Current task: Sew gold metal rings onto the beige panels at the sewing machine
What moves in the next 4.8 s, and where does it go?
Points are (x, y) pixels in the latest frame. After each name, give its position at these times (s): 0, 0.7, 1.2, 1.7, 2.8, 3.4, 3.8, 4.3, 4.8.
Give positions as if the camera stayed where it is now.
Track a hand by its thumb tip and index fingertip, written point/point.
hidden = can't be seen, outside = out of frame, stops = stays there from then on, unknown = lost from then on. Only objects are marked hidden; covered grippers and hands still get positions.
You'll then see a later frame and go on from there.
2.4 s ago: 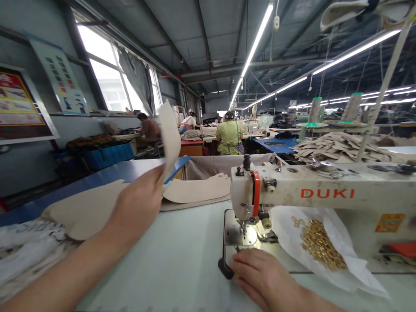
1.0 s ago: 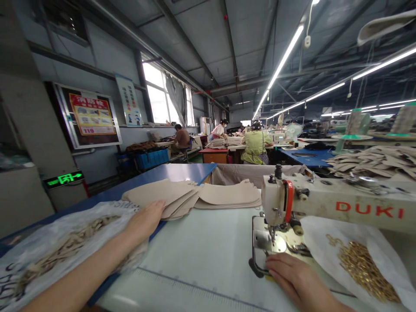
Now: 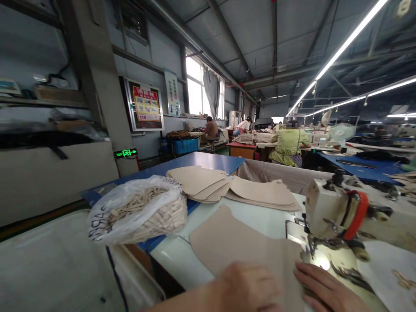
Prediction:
beige fabric panel: (244, 256) (248, 257) (249, 260) (251, 256) (256, 235) stops
small beige fabric strip: hidden hidden (155, 185) (182, 170) (284, 223) (285, 227) (287, 231) (295, 245) (296, 243)
gold metal ring: hidden hidden hidden hidden hidden hidden outside (303, 252) (300, 246)
left hand: (278, 300)/(275, 291) (163, 197)/(165, 202) (158, 182)/(157, 188) (184, 178)/(186, 176) (285, 225)/(286, 230) (284, 228)/(285, 231) (289, 235)/(288, 236) (293, 246)/(292, 249) (294, 241)/(294, 247)
right hand: (305, 296)/(293, 274) (308, 287)/(295, 275) (311, 288)/(298, 281) (313, 288)/(298, 281) outside (378, 256)/(378, 246) outside/(409, 281) (307, 262)/(307, 260) (304, 254)/(299, 255)

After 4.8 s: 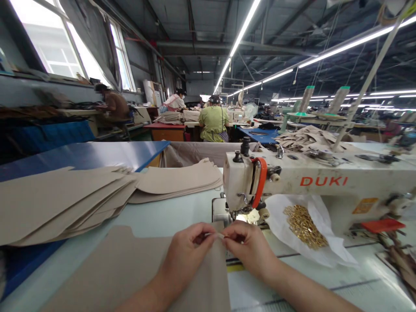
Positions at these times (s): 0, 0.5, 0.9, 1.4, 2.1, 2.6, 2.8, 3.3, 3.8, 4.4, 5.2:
small beige fabric strip: (218, 235) (219, 232) (217, 233) (219, 236) (216, 237) (216, 245) (216, 244) (217, 245) (220, 240) stops
gold metal ring: (223, 236) (222, 231) (219, 234) (222, 236) (221, 236) (217, 240) (217, 239) (216, 243) (218, 240) stops
left hand: (216, 235)/(217, 240) (215, 236)/(217, 243) (216, 236)/(218, 244) (221, 236)/(218, 239) (221, 234)/(220, 232) (218, 246)/(214, 245) (216, 247)/(214, 246) (217, 247)/(212, 246) (220, 240)/(214, 242) stops
right hand: (227, 242)/(222, 247) (226, 236)/(216, 240) (222, 239)/(210, 239) (222, 238)/(225, 239) (225, 236)/(224, 237) (219, 246)/(222, 246) (218, 261)/(221, 243) (224, 247)/(223, 255) (223, 238)/(228, 248) (223, 241)/(226, 244) (225, 242)/(222, 246)

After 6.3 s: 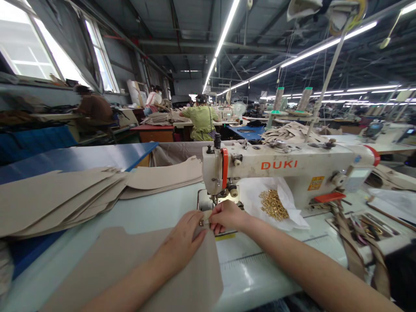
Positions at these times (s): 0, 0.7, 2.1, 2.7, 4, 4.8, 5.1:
beige fabric panel: (140, 270) (138, 280) (149, 251) (153, 244) (148, 248) (154, 242) (161, 233)
small beige fabric strip: (207, 218) (210, 219) (211, 220) (212, 218) (210, 217) (213, 213) (215, 207)
left hand: (202, 229)/(206, 218) (206, 222)/(209, 229) (208, 219)/(210, 227) (210, 217)/(211, 227) (209, 219)/(213, 224) (212, 216)/(219, 216) (214, 210)/(219, 212)
right hand: (210, 224)/(210, 224) (211, 221)/(210, 221) (211, 243)/(214, 246) (210, 244)/(215, 245) (210, 233)/(212, 234) (215, 228)/(218, 229) (217, 222)/(219, 222)

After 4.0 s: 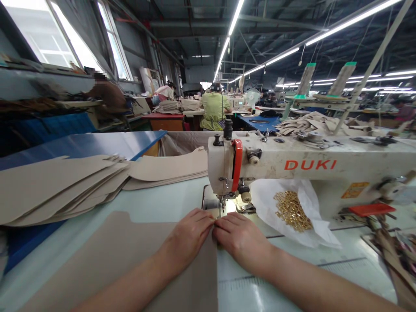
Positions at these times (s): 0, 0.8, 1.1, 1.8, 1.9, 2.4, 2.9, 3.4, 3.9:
beige fabric panel: (136, 262) (143, 254) (152, 244) (157, 236) (157, 238) (155, 246) (153, 247) (154, 241) (157, 239)
small beige fabric strip: (215, 220) (219, 215) (222, 208) stops
left hand: (214, 224)/(218, 229) (218, 220)/(226, 220) (221, 212)/(226, 214) (222, 208)/(226, 211) (222, 208)/(226, 211) (221, 209)/(225, 211) (220, 215)/(226, 215) (222, 213)/(225, 216) (221, 210)/(225, 208)
right hand: (215, 239)/(218, 240) (221, 233)/(225, 234) (224, 226)/(226, 226) (226, 222)/(226, 221) (226, 223)/(226, 222) (226, 231)/(225, 230) (225, 235)/(226, 234) (225, 232)/(228, 232) (225, 228)/(227, 228)

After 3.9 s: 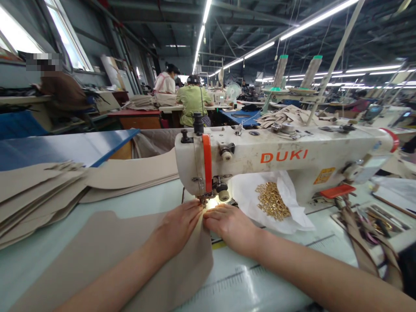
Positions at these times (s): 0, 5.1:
beige fabric panel: (124, 259) (124, 179)

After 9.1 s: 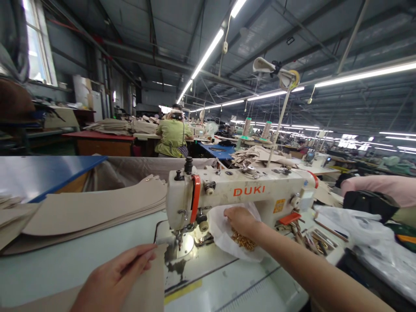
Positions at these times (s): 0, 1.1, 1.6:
small beige fabric strip: (158, 247) (166, 269) (169, 264)
left hand: (149, 254)/(155, 252) (160, 271)/(162, 279) (162, 270)/(165, 274)

